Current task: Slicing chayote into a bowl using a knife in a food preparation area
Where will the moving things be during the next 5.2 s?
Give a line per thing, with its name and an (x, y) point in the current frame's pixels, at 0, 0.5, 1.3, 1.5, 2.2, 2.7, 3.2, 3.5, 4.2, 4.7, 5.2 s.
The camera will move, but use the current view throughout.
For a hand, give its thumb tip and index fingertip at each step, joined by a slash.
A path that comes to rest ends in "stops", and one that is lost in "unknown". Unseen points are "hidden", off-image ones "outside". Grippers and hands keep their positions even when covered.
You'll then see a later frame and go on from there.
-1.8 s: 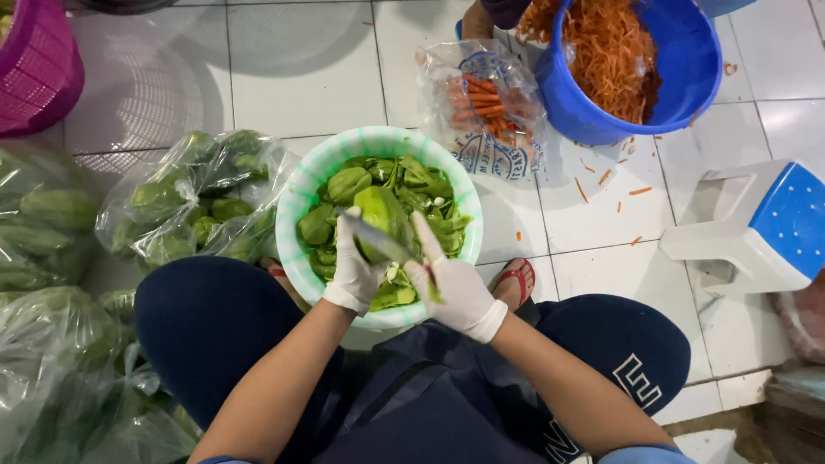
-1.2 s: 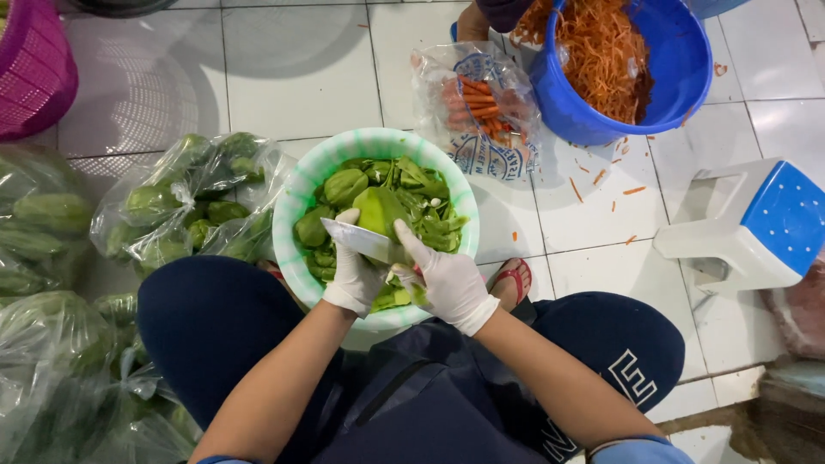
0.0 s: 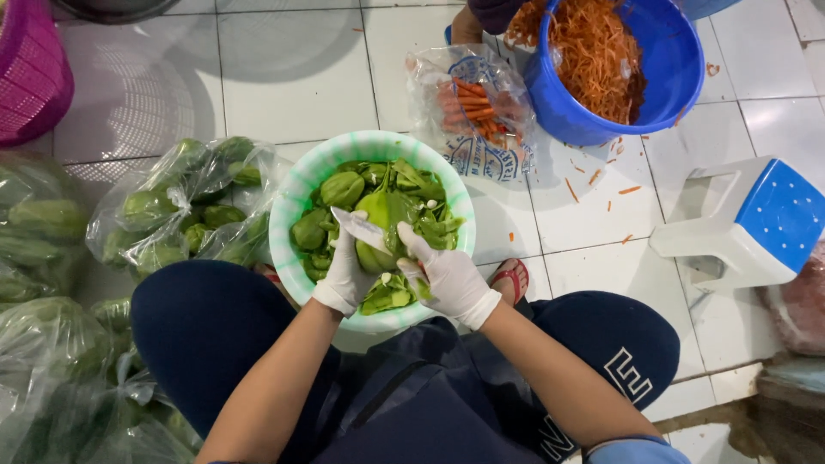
pink-handled knife: (370, 235) (371, 227) (375, 229) (374, 224) (379, 232) (382, 228) (384, 220) (409, 219) (362, 258) (368, 255) (380, 248)
green chayote: (382, 228) (384, 233) (383, 250) (383, 249) (379, 252) (381, 253) (383, 259) (379, 242) (373, 227) stops
left hand: (363, 207)/(374, 214) (362, 205)/(386, 215) (374, 221)/(387, 222) (376, 223)/(388, 222) (383, 236)/(383, 218) (380, 244)/(382, 218) (386, 248)/(383, 224) (363, 226)/(381, 218) (352, 210)/(373, 214) (363, 207)/(380, 212) (361, 205)/(380, 207)
right hand: (408, 268)/(399, 229) (404, 255)/(402, 213) (410, 265)/(404, 216) (407, 256)/(405, 209) (408, 256)/(408, 212) (414, 254)/(404, 210) (408, 248)/(401, 215) (418, 239)/(411, 215) (399, 280)/(395, 226) (405, 280)/(403, 227) (414, 266)/(415, 214)

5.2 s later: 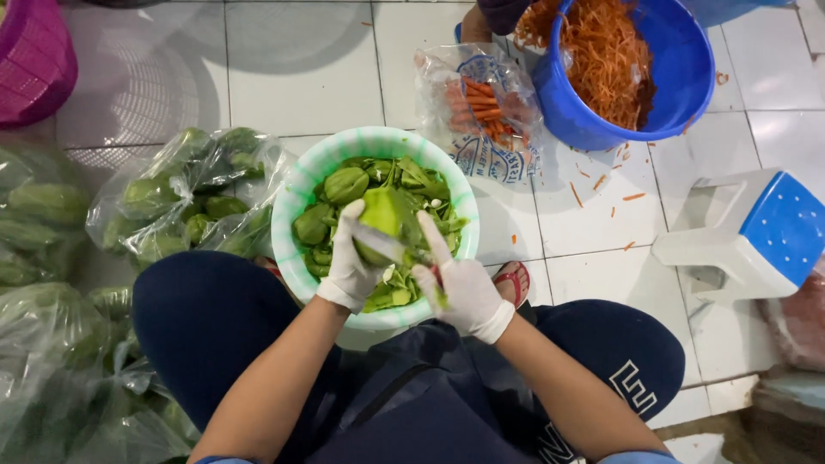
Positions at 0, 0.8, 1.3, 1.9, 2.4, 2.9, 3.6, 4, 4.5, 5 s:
pink-handled knife: (385, 246) (377, 229) (379, 236) (378, 229) (383, 231) (374, 216) (401, 210) (365, 248) (377, 236) (399, 206)
green chayote: (384, 223) (389, 222) (387, 235) (384, 240) (382, 240) (379, 251) (365, 250) (356, 229) (372, 218) (388, 233)
left hand: (367, 202)/(386, 204) (372, 201)/(371, 210) (367, 204)/(384, 211) (373, 218)/(384, 218) (376, 225)/(386, 218) (375, 236)/(372, 211) (354, 234)/(363, 224) (335, 203)/(353, 214) (344, 196)/(366, 215) (368, 208)/(388, 207)
right hand: (419, 266)/(422, 213) (409, 260)/(409, 226) (414, 265)/(409, 222) (411, 258)/(410, 210) (414, 256)/(415, 206) (404, 247)/(403, 204) (401, 223)/(406, 206) (393, 270)/(392, 219) (406, 263)/(406, 210) (424, 239)/(425, 201)

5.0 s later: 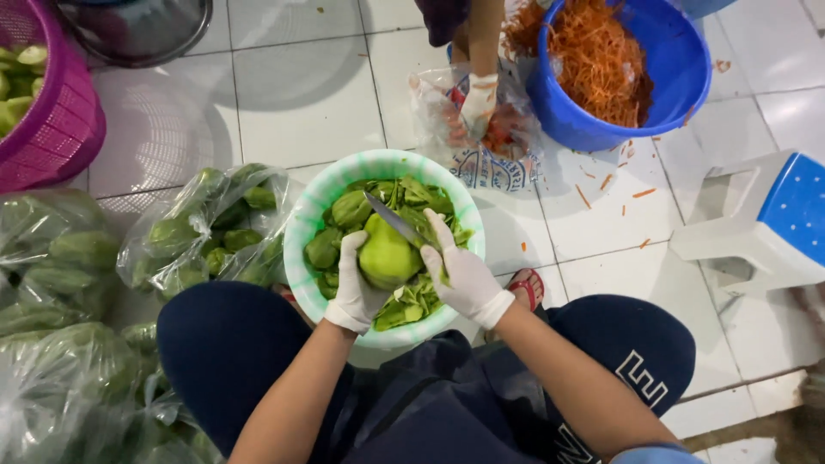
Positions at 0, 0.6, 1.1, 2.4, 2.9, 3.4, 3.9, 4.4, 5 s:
pink-handled knife: (398, 224) (380, 259) (385, 255) (377, 242) (381, 250) (374, 233) (376, 241) (369, 255) (366, 257)
green chayote: (389, 250) (376, 245) (375, 244) (373, 216) (373, 224) (375, 231) (379, 245) (373, 256) (376, 259)
left hand: (367, 228)/(388, 225) (349, 218)/(375, 231) (353, 224)/(377, 227) (352, 196)/(371, 201) (354, 202)/(372, 212) (360, 213)/(370, 218) (367, 225)/(375, 224) (354, 237)/(373, 233) (357, 242)/(376, 249)
right hand: (424, 253)/(423, 217) (410, 283)/(403, 235) (414, 279)/(405, 231) (414, 265)/(406, 214) (416, 273)/(409, 223) (409, 262)/(409, 226) (412, 270)/(408, 233) (413, 280)/(403, 220) (410, 288)/(407, 224)

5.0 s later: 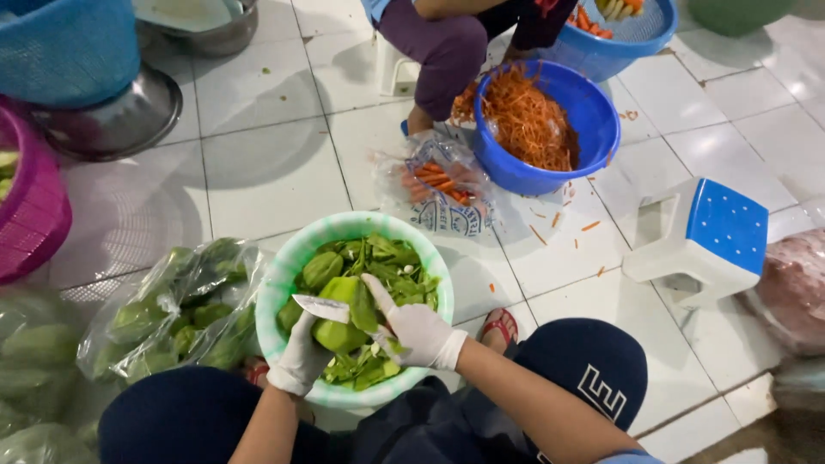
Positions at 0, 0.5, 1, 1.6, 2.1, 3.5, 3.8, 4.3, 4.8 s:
pink-handled knife: (333, 312) (329, 319) (329, 314) (336, 289) (377, 265) (358, 271) (344, 297) (379, 275) (382, 275)
left hand: (323, 299)/(343, 304) (322, 306)/(340, 311) (328, 312)/(340, 299) (339, 317)/(328, 288) (316, 309)/(324, 286) (320, 299)/(347, 297) (314, 298)/(340, 297) (315, 304)/(345, 299) (318, 297)/(334, 295)
right hand: (377, 336)/(369, 276) (380, 340)/(368, 283) (384, 331)/(361, 279) (370, 313)/(358, 276) (389, 270)/(399, 321) (384, 301)/(376, 261) (374, 319)/(359, 275) (388, 287)/(378, 260) (387, 298)/(377, 263)

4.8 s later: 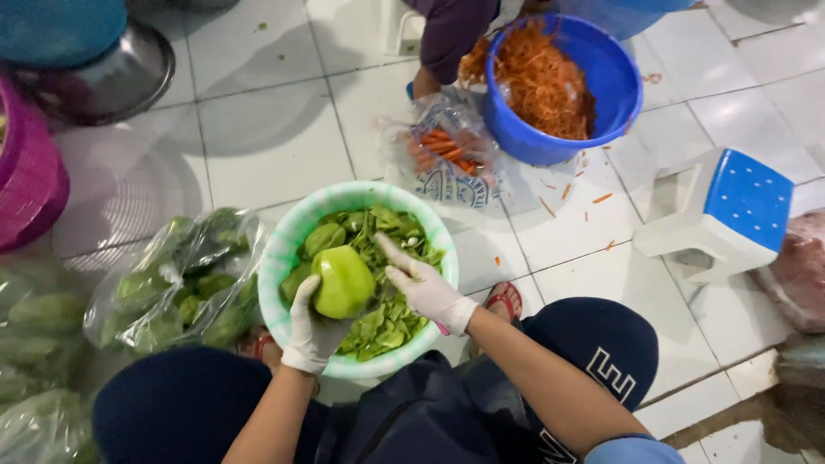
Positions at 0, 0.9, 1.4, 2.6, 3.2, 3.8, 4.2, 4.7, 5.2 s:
pink-handled knife: (384, 247) (383, 273) (383, 283) (384, 287) (386, 287) (389, 234) (385, 219) (356, 269) (345, 282)
green chayote: (342, 282) (372, 278) (372, 273) (378, 281) (362, 279) (345, 260) (348, 297) (311, 256) (290, 248)
left hand: (318, 270)/(335, 267) (365, 268)/(356, 280) (360, 264)/(350, 274) (375, 277)/(359, 279) (371, 284)/(351, 276) (346, 258)/(330, 248) (346, 285)/(336, 264) (310, 245)/(311, 244) (286, 241)/(274, 230)
right hand: (389, 271)/(379, 235) (390, 305)/(389, 280) (398, 312)/(404, 305) (395, 304)/(399, 286) (395, 297)/(403, 299) (366, 276)/(382, 264) (374, 276)/(389, 264) (390, 305)/(370, 270) (392, 322)/(370, 293)

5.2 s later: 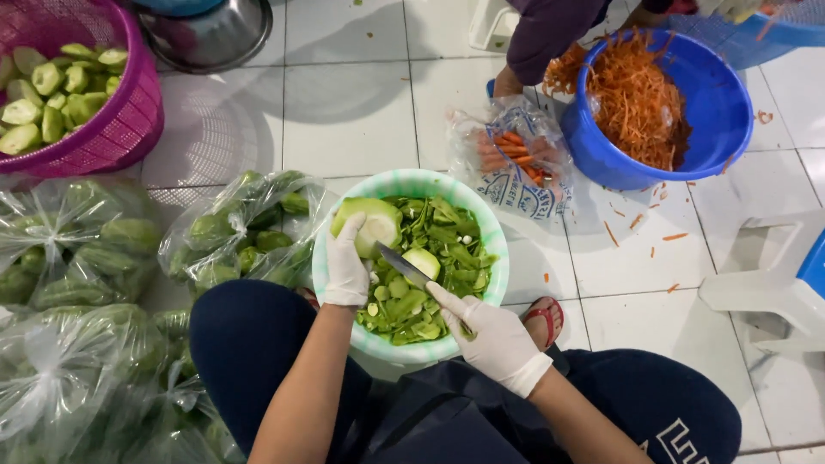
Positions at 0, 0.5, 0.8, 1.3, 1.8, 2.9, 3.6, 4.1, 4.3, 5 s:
pink-handled knife: (407, 269) (398, 276) (399, 276) (384, 280) (391, 280) (398, 295) (396, 276) (494, 249) (514, 243) (459, 232)
green chayote: (366, 226) (364, 234) (361, 233) (361, 240) (365, 241) (379, 255) (428, 274) (428, 274) (482, 266) (461, 247)
left hand: (360, 217)/(348, 205) (372, 216)/(356, 203) (361, 220)/(343, 209) (369, 229)/(346, 221) (371, 228)/(352, 220) (381, 249)/(363, 244) (369, 256)/(368, 254) (454, 279)/(438, 254) (474, 294)/(449, 269) (447, 251)/(429, 252)
right hand: (446, 319)/(429, 285) (429, 324)/(414, 289) (422, 319)/(403, 288) (395, 326)/(387, 289) (404, 334)/(398, 310) (403, 341)/(396, 296) (404, 325)/(404, 282) (494, 261)/(499, 252) (509, 259)/(518, 245) (449, 254)/(468, 243)

